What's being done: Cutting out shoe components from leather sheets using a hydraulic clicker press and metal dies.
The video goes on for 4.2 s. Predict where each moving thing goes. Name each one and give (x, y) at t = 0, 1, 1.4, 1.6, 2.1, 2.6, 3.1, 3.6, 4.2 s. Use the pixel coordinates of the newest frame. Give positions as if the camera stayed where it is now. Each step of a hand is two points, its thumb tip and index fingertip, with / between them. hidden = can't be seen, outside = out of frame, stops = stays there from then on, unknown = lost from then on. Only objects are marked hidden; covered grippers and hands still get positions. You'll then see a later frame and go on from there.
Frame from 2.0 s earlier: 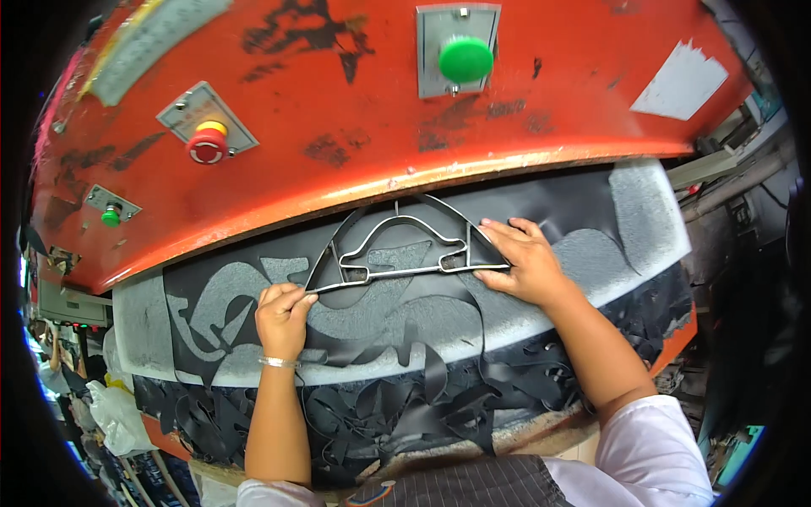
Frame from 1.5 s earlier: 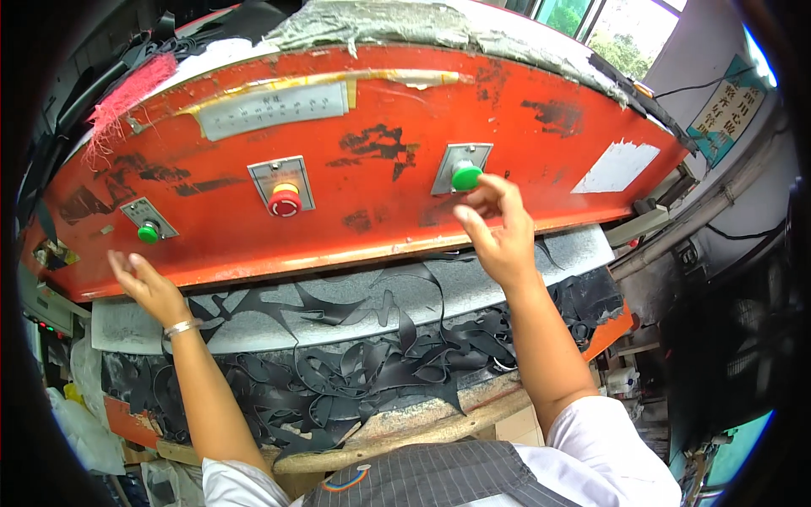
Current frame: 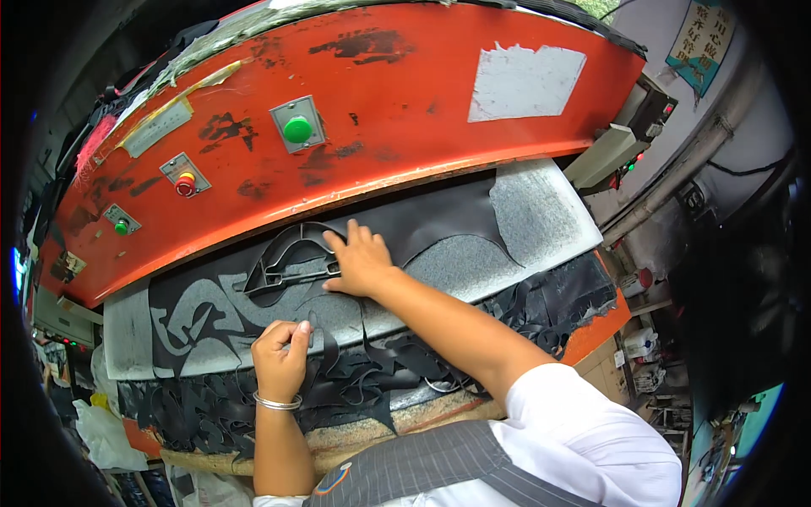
large arched metal cutting die: (298, 259) (400, 314) (465, 314) (524, 262) (540, 276) (544, 278) (413, 236) (392, 227) (402, 227)
curved black leather cutout: hidden (416, 385) (399, 366) (318, 400) hidden hidden hidden hidden hidden
left hand: (301, 327)/(302, 336) (417, 379)/(404, 333) (364, 353)/(390, 363) (292, 394)/(284, 390) (381, 258)/(383, 257) (413, 284)/(410, 289) (383, 288)/(373, 275) (389, 283)/(375, 269) (395, 284)/(382, 273)
right hand: (330, 283)/(330, 237) (411, 416)/(400, 333) (479, 392)/(457, 336) (527, 334)/(518, 290) (524, 327)/(518, 301) (544, 329)/(553, 298) (442, 279)/(428, 247) (426, 258)/(425, 224) (435, 259)/(444, 231)

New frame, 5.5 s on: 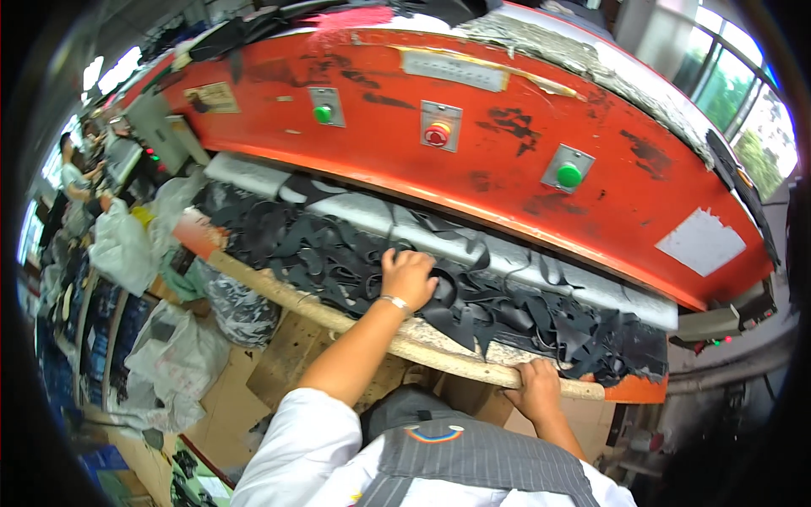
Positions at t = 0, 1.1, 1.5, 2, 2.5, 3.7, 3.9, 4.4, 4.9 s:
large arched metal cutting die: hidden (564, 202) (585, 223) (589, 234) (576, 211) (583, 207) stops
sliding press table with white cutting board: (424, 273) (551, 266) stops
curved black leather cutout: hidden hidden (588, 237) (466, 238) hidden hidden hidden hidden hidden
left hand: (431, 282)/(430, 265) (511, 211)/(518, 220) (565, 223)/(576, 233) (462, 219)/(456, 228) (509, 202)/(505, 188) (531, 197)/(532, 191) (531, 198)/(532, 192) (533, 194)/(532, 187) (537, 191)/(539, 180)
right hand: (505, 395)/(515, 370) (543, 232)/(546, 207) (591, 263)/(594, 234) (616, 219)/(614, 216) (605, 217)/(605, 219) (614, 247)/(620, 240) (615, 247)/(620, 240) (611, 257)/(618, 250) (606, 261)/(617, 254)

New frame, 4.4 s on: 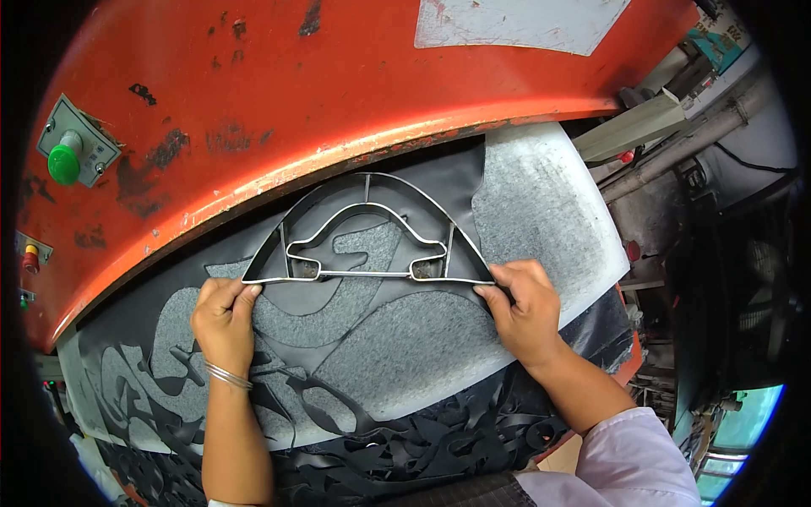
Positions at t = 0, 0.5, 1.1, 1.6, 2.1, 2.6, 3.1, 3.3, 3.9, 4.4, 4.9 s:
large arched metal cutting die: (367, 237) (373, 234) (377, 233) (382, 230) (382, 228) (387, 221) (388, 221) (387, 220) (385, 222) (390, 239) (394, 245)
left hand: (254, 290)/(245, 280) (258, 276)/(247, 251) (251, 288)/(245, 263) (251, 285)/(248, 249) (252, 289)/(233, 242) (262, 292)/(240, 235) (260, 299)/(227, 243) (255, 297)/(224, 246) (256, 300)/(226, 248) (267, 302)/(246, 257) (308, 478)/(289, 463)
right hand: (482, 287)/(491, 268) (476, 304)/(493, 284) (480, 304)/(495, 280) (482, 302)/(496, 278) (479, 306)/(496, 268) (484, 306)/(502, 266) (488, 311)/(517, 249) (489, 312)/(518, 247) (489, 312)/(511, 251) (474, 322)/(502, 261) (447, 295)/(466, 217)

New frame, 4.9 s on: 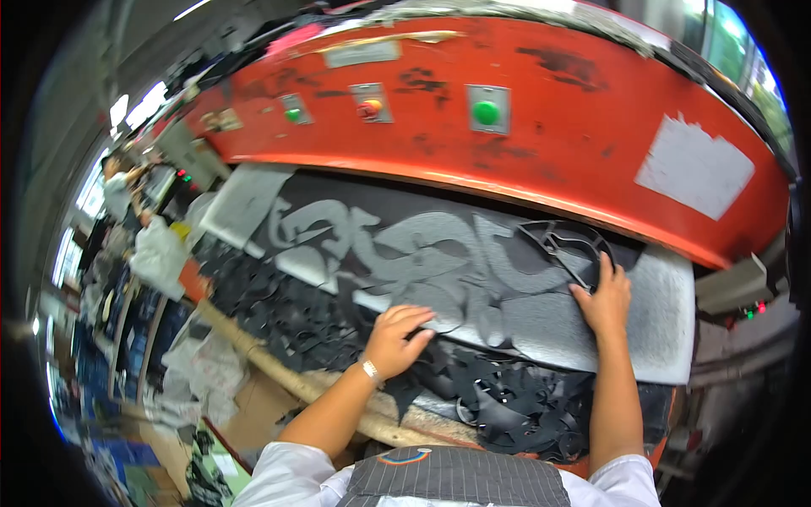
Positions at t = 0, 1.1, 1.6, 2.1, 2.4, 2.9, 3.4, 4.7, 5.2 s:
large arched metal cutting die: (566, 250) (415, 374) (416, 373) (408, 364) (374, 375) (375, 365) (376, 354) stops
small oval metal cutting die: hidden hidden hidden hidden hidden hidden (270, 306) (249, 228) (224, 234)
bunch of cut black leather pieces: hidden (206, 261) (222, 272) (183, 289) (193, 406) outside hidden hidden hidden
left hand: (426, 332)/(427, 313) (268, 289)/(246, 262) (214, 270)/(210, 270) (166, 286)/(165, 294) (181, 414)/(188, 410) outside (190, 312)/(193, 309) (260, 237)/(263, 223) (257, 216)/(264, 220)
right hand: (576, 290)/(607, 253) (411, 420)/(428, 380) (403, 412)/(419, 379) (398, 405)/(421, 370) (343, 380)/(340, 350) (313, 307)/(311, 281) (302, 314)/(315, 297) (268, 249)/(273, 226) (479, 245)/(573, 263)

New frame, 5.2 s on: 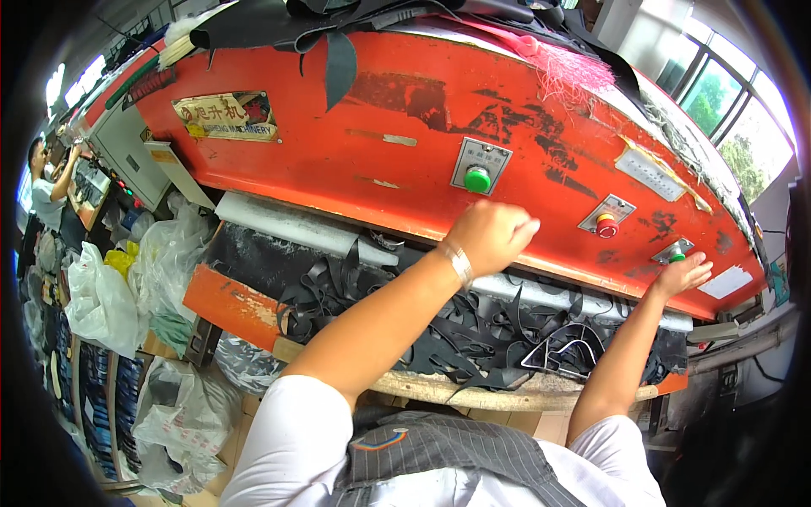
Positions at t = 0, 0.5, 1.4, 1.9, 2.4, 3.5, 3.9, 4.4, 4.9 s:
small oval metal cutting die: (384, 238) (379, 240) (372, 243) (382, 212) (526, 315) (626, 304) (637, 258) (641, 268) hidden
sliding press table with white cutting board: (450, 294) (445, 314) (426, 275) (447, 299) stops
small oval black leather cutout: hidden hidden hidden hidden hidden (520, 362) (518, 365) (498, 309) (433, 142)
left hand: (522, 218)/(510, 222) (426, 378)/(418, 378) (421, 380)/(419, 379) (362, 325)/(359, 310) (530, 319)/(524, 303) (519, 355)/(512, 350) (518, 352)/(506, 350) (501, 284)/(501, 284) (443, 128)/(428, 141)
right hand: (695, 250)/(705, 255) (645, 277)/(666, 255) (372, 257)/(384, 232) (380, 220)/(383, 205) (542, 334)/(539, 311) (629, 300)/(627, 288) (634, 268)/(640, 255) (635, 277)/(649, 261) (652, 214)/(660, 210)

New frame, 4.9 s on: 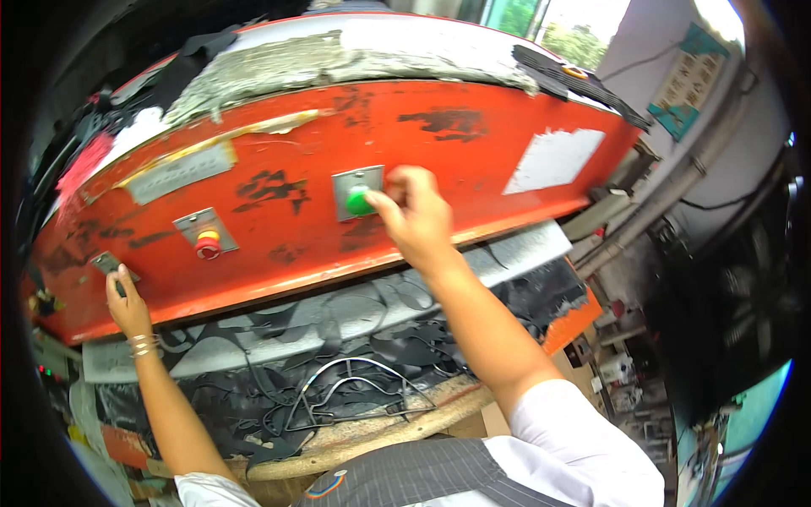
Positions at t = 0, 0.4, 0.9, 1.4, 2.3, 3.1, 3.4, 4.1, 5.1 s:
small oval metal cutting die: hidden hidden hidden (477, 231) hidden (489, 264) (503, 224) (431, 324) (284, 429)
sliding press table with white cutting board: (336, 340) (349, 339) (356, 335) (361, 344) (361, 344) (324, 343) (315, 347) (277, 362) (277, 362)
small oval black leather cutout: (120, 286) (322, 450) (324, 444) (326, 438) hidden (372, 445) (374, 443) (378, 446) hidden
left hand: (115, 274)/(122, 284) (329, 436)/(319, 440) (330, 430)/(322, 440) (334, 425)/(328, 439) (150, 288)/(134, 281) (374, 438)/(366, 441) (376, 438)/(368, 443) (393, 439)/(376, 426) outside
right hand: (373, 201)/(397, 181) (445, 419)/(449, 393) (462, 382)/(456, 364) (471, 239)/(480, 224) (373, 210)/(392, 177) (476, 275)/(481, 261) (500, 233)/(513, 212) (436, 343)/(428, 319) (297, 431)/(282, 424)

